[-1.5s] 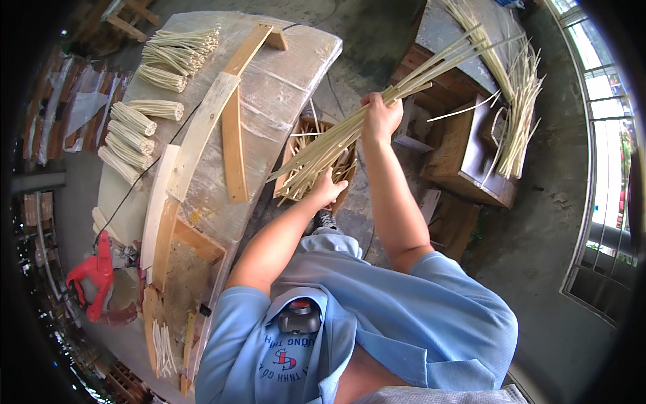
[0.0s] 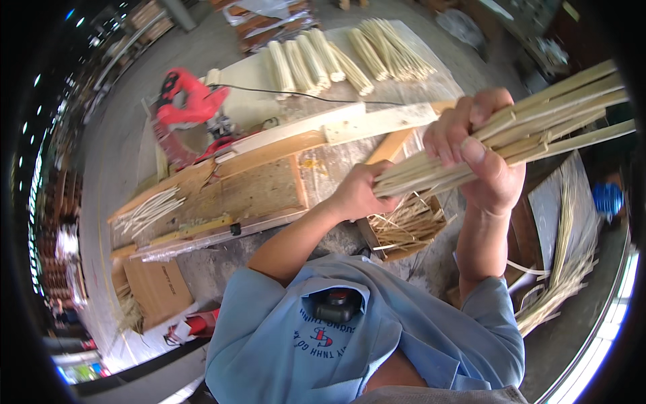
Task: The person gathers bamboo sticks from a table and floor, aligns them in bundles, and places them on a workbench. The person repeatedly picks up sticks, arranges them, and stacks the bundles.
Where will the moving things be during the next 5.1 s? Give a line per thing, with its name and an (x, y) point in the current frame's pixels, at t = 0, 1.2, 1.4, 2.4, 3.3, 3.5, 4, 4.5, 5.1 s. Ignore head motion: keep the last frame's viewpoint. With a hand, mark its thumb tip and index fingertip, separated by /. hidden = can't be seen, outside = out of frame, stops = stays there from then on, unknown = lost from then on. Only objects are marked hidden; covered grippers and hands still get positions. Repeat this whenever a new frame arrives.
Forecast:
bundle of uneven bamboo sticks: (505, 136) (255, 92) (254, 94) (246, 105) (256, 103) (255, 104) (261, 102) (270, 100) (315, 88)
left hand: (398, 200)/(399, 178) (266, 171)/(264, 151) (268, 171)/(264, 153) (264, 168)/(264, 150) (267, 167)/(266, 145) (266, 166)/(266, 147) (262, 159)/(264, 140) (264, 143)/(264, 142) (284, 138)/(285, 132)
right hand: (470, 147)/(472, 112) (194, 168)/(192, 132) (210, 174)/(205, 146) (236, 135)/(236, 130) (242, 123)/(245, 119) (245, 119)/(248, 119) (264, 108)/(267, 107) (307, 108)/(306, 111) (321, 104)/(320, 107)

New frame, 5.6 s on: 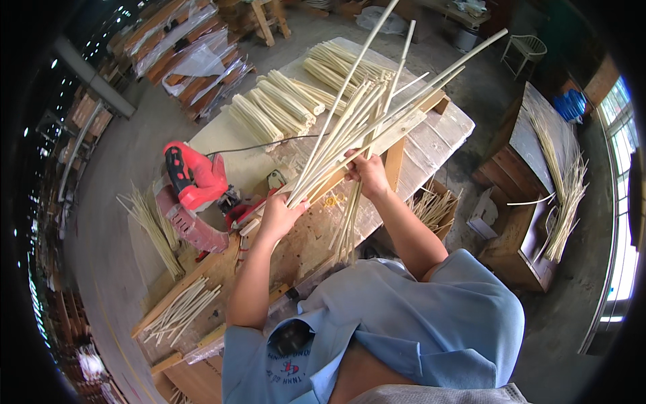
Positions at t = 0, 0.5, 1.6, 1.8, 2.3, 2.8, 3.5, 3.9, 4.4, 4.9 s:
bundle of uneven bamboo sticks: (343, 136) (182, 176) (327, 158) (325, 150) (323, 151) (326, 156) (322, 164) (339, 162) (414, 176) (535, 220)
left hand: (304, 204)/(301, 200) (222, 217)/(222, 211) (305, 221)/(320, 225) (308, 221)/(321, 227) (310, 224)/(320, 231) (295, 219)/(312, 228) (298, 215)/(307, 227) (312, 217)/(307, 230) (321, 205)/(320, 203) (317, 218)/(311, 217)
right hand: (348, 152)/(348, 156) (344, 159)/(345, 163) (332, 161)/(328, 153) (321, 167)/(321, 155) (309, 171)/(313, 158) (317, 163)/(315, 156) (314, 173)/(309, 161) (328, 175)/(315, 160) (411, 164)/(411, 158) (533, 208)/(535, 200)

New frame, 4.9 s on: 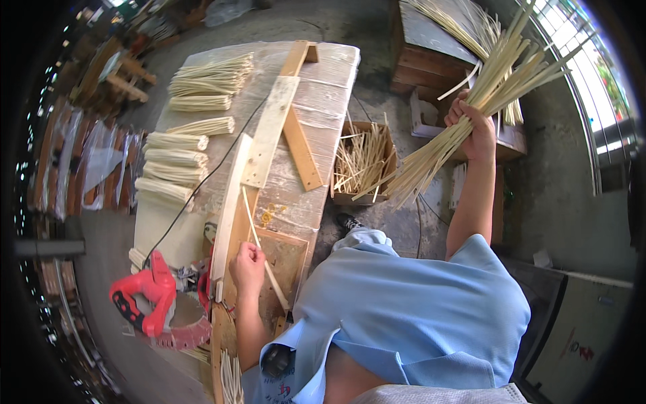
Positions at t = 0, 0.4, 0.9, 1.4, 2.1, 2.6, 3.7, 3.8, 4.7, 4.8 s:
bundle of uneven bamboo sticks: (472, 116) (492, 152) (476, 116) (451, 101) (159, 230) (179, 247) (187, 262) (186, 261) (176, 242) (177, 239)
single straight bamboo stick: (264, 252) (267, 242) (283, 204) hidden hidden hidden hidden hidden hidden hidden
left hand: (260, 249)/(255, 251) (266, 225)/(259, 233) (288, 193)/(290, 210) (378, 156)/(365, 136) (255, 261)/(230, 244) (252, 266)/(231, 257) (250, 267)/(244, 262) (249, 268)/(243, 262) (244, 264)/(243, 262) (246, 262)/(243, 258)
right hand: (462, 104)/(460, 94) (493, 137)/(494, 130) (465, 111)/(466, 107) (427, 117)/(427, 108) (195, 313)/(179, 298) (204, 307)/(195, 303) (195, 286)/(198, 286) (195, 286)/(199, 286) (177, 309)/(165, 305) (176, 308)/(168, 303)

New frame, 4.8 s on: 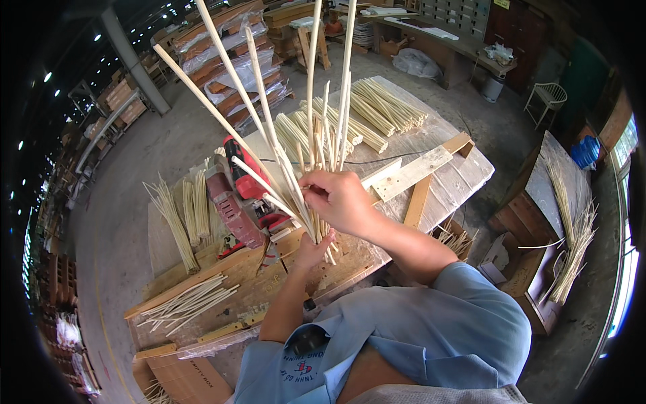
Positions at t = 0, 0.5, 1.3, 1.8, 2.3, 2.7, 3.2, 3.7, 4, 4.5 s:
bundle of uneven bamboo sticks: (303, 172) (263, 201) (181, 299) (179, 298) (179, 292) (182, 279) (199, 262) (233, 222) (200, 256) (183, 300)
single curved bamboo stick: (295, 190) (497, 92) (320, 218) (320, 219) (322, 218) (323, 219) (365, 196) (426, 211) (326, 232) (327, 218)
left hand: (332, 234)/(331, 230) (322, 245)/(322, 245) (272, 286)/(265, 281) (269, 282)/(263, 277) (273, 276)/(268, 272) (282, 270)/(276, 264) (299, 264)/(295, 259) (325, 249)/(324, 242) (293, 250)/(288, 244) (264, 284)/(257, 279)
right hand: (305, 192)/(303, 184) (579, 119)/(574, 122) (364, 197)/(364, 197) (344, 216)/(340, 207) (344, 209)/(343, 207) (347, 213)/(346, 210) (348, 208)/(349, 204) (430, 227)/(431, 223) (369, 227)/(368, 223) (346, 215)/(345, 212)

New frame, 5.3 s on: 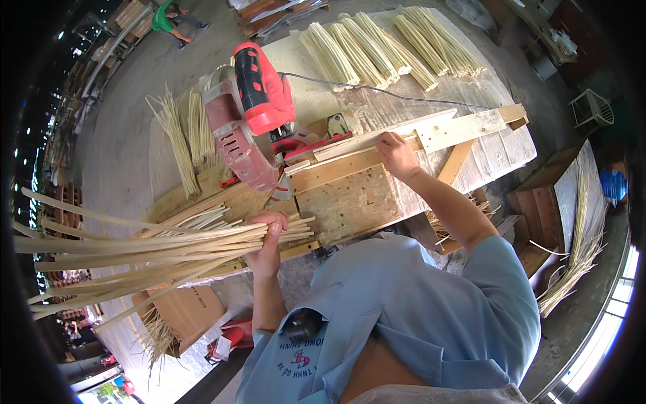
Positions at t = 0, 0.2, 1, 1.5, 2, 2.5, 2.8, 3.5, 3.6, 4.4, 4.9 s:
bundle of uneven bamboo sticks: (172, 250) (171, 252) (173, 239) (176, 223) (190, 200) (172, 226) (180, 219) (264, 129) (283, 116) (326, 98) (377, 81)
single curved bamboo stick: (353, 151) (353, 152) (351, 160) (375, 157) (389, 153) (375, 158) (374, 134) (484, 226) hidden hidden hidden
left hand: (278, 226)/(273, 220) (279, 226)/(273, 221) (289, 230)/(289, 227) (304, 224)/(304, 220) (317, 213)/(317, 211) (294, 224)/(295, 222) (295, 224)/(295, 222) (369, 203)/(367, 207) (374, 201)/(372, 204) (363, 197)/(362, 188) (371, 194)/(366, 179)
right hand: (379, 148)/(379, 148) (379, 148)/(380, 148) (385, 150)/(382, 146) (414, 182)/(413, 174) (400, 190)/(398, 182) (392, 182)/(390, 178) (398, 187)/(398, 184) (454, 205)/(460, 202) (445, 197)/(447, 184) (344, 216)/(312, 183) (341, 192)/(339, 175)

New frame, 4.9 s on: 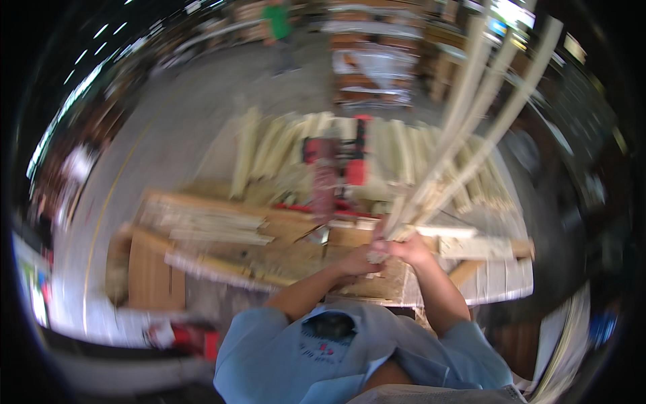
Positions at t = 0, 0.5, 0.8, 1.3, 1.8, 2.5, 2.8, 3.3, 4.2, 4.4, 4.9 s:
bundle of uneven bamboo sticks: (429, 182) (192, 227) (168, 222) (270, 299) stops
thick bundle of long bamboo sticks: (560, 342) (560, 342) (560, 342) (560, 342) (560, 342) (560, 342) (560, 342) (551, 348) (570, 317) (563, 287) (518, 275)
left hand: (386, 268)/(386, 256) (302, 262)/(301, 255) (248, 250)/(254, 245) (225, 253)/(229, 253) (354, 338)/(354, 338) (464, 380)/(463, 379) (499, 363)/(498, 362) (511, 368)/(508, 366) (532, 358)/(531, 353) (558, 352)/(558, 330) (502, 373)/(505, 348)
right hand: (375, 247)/(378, 236) (263, 277)/(259, 268) (228, 248)/(233, 240) (220, 236)/(221, 219) (390, 376)/(392, 375) outside outside (541, 380)/(547, 379) (561, 356)/(561, 348) (549, 354)/(553, 339) (493, 393)/(484, 359)

